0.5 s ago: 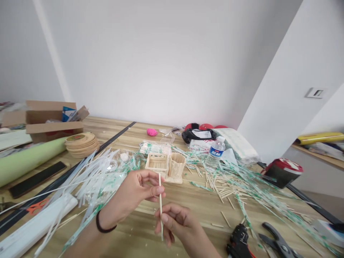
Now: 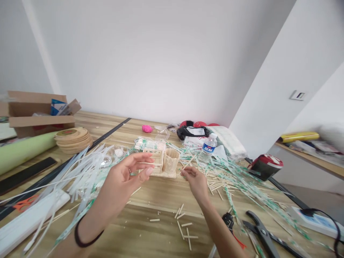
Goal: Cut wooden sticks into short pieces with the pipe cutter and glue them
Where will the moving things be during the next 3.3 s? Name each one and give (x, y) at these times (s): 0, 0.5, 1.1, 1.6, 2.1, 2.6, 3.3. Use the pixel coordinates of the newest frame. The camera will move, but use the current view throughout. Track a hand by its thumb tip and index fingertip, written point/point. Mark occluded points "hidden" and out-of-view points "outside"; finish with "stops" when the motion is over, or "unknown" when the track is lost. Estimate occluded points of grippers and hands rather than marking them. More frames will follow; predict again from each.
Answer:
thin wooden stick: (188, 164) (179, 166) (179, 165) (179, 165) (181, 172) (186, 167) (175, 173)
left hand: (153, 167)/(151, 157) (143, 165)/(145, 155) (145, 165)/(146, 156) (145, 167)/(146, 156) (159, 187)/(163, 179) (153, 179)/(157, 170) (165, 189)/(172, 180)
right hand: (181, 167)/(181, 169) (175, 167)/(176, 167) (175, 167)/(176, 166) (175, 166)/(176, 166) (174, 178)/(175, 180) (181, 165)/(183, 167) (174, 171)/(172, 177)

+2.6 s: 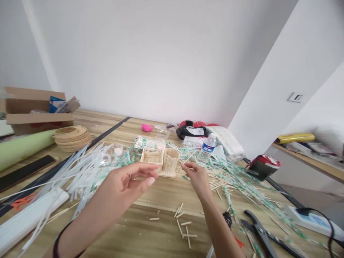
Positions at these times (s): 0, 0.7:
thin wooden stick: (186, 166) (177, 172)
left hand: (155, 178)/(159, 169) (166, 188)/(174, 178)
right hand: (181, 164)/(184, 166) (175, 170)/(173, 176)

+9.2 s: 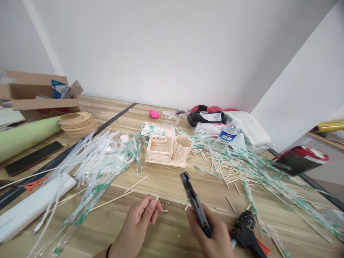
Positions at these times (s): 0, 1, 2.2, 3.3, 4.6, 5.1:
black and grey pipe cutter: (195, 204) (172, 220) (171, 220) (172, 219) (195, 198) (194, 199)
long thin wooden stick: (113, 199) (113, 199) (113, 199) (113, 199) hidden (123, 193)
left hand: (156, 198)/(161, 214) (159, 206)/(164, 210) (159, 208)/(167, 214) (162, 208)/(163, 219) (129, 192)/(130, 195) (132, 190)/(137, 192)
right hand: (186, 210)/(190, 223) (188, 237)/(179, 214) (186, 238)/(177, 216) (188, 238)/(179, 219) (188, 207)/(191, 218) (188, 207)/(190, 218)

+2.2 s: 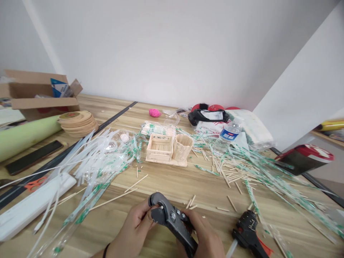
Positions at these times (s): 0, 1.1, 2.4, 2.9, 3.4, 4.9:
black and grey pipe cutter: (172, 220) (172, 219) (196, 198) (195, 198) (182, 209) (172, 220)
long thin wooden stick: (112, 199) (112, 199) hidden (123, 193) (141, 195) (151, 218)
left hand: (160, 208)/(167, 214) (162, 208)/(164, 219) (129, 191)/(130, 194) (132, 189)/(137, 191) (150, 189)/(151, 190) (146, 210)/(161, 210)
right hand: (187, 238)/(178, 215) (189, 238)/(179, 219) (189, 207)/(191, 218) (189, 207)/(191, 218) (184, 223)/(183, 215) (178, 239)/(172, 219)

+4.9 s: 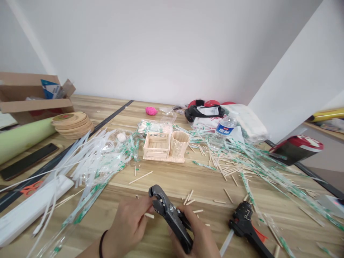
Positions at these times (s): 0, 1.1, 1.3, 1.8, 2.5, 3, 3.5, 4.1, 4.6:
left hand: (143, 208)/(158, 207) (143, 211)/(153, 219) (144, 210)/(151, 220) (154, 207)/(160, 212) (153, 208)/(160, 216) (150, 209)/(157, 218) (148, 211)/(151, 226) (153, 206)/(154, 220) (152, 205)/(157, 202)
right hand: (176, 233)/(170, 214) (180, 237)/(176, 226) (181, 234)/(179, 225) (176, 229)/(176, 221) (175, 233)/(171, 218) (175, 233)/(173, 225) (179, 236)/(178, 229) (181, 228)/(180, 230) (179, 230)/(177, 223)

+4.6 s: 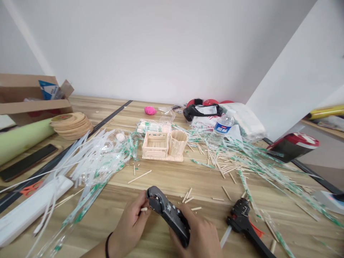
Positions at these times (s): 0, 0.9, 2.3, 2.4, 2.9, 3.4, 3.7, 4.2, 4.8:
left hand: (151, 204)/(156, 200) (152, 204)/(158, 206) (149, 202)/(153, 213) (149, 203)/(151, 215) (151, 202)/(153, 216) (152, 204)/(160, 206) (151, 204)/(159, 211) (149, 205)/(153, 218) (153, 206)/(156, 216)

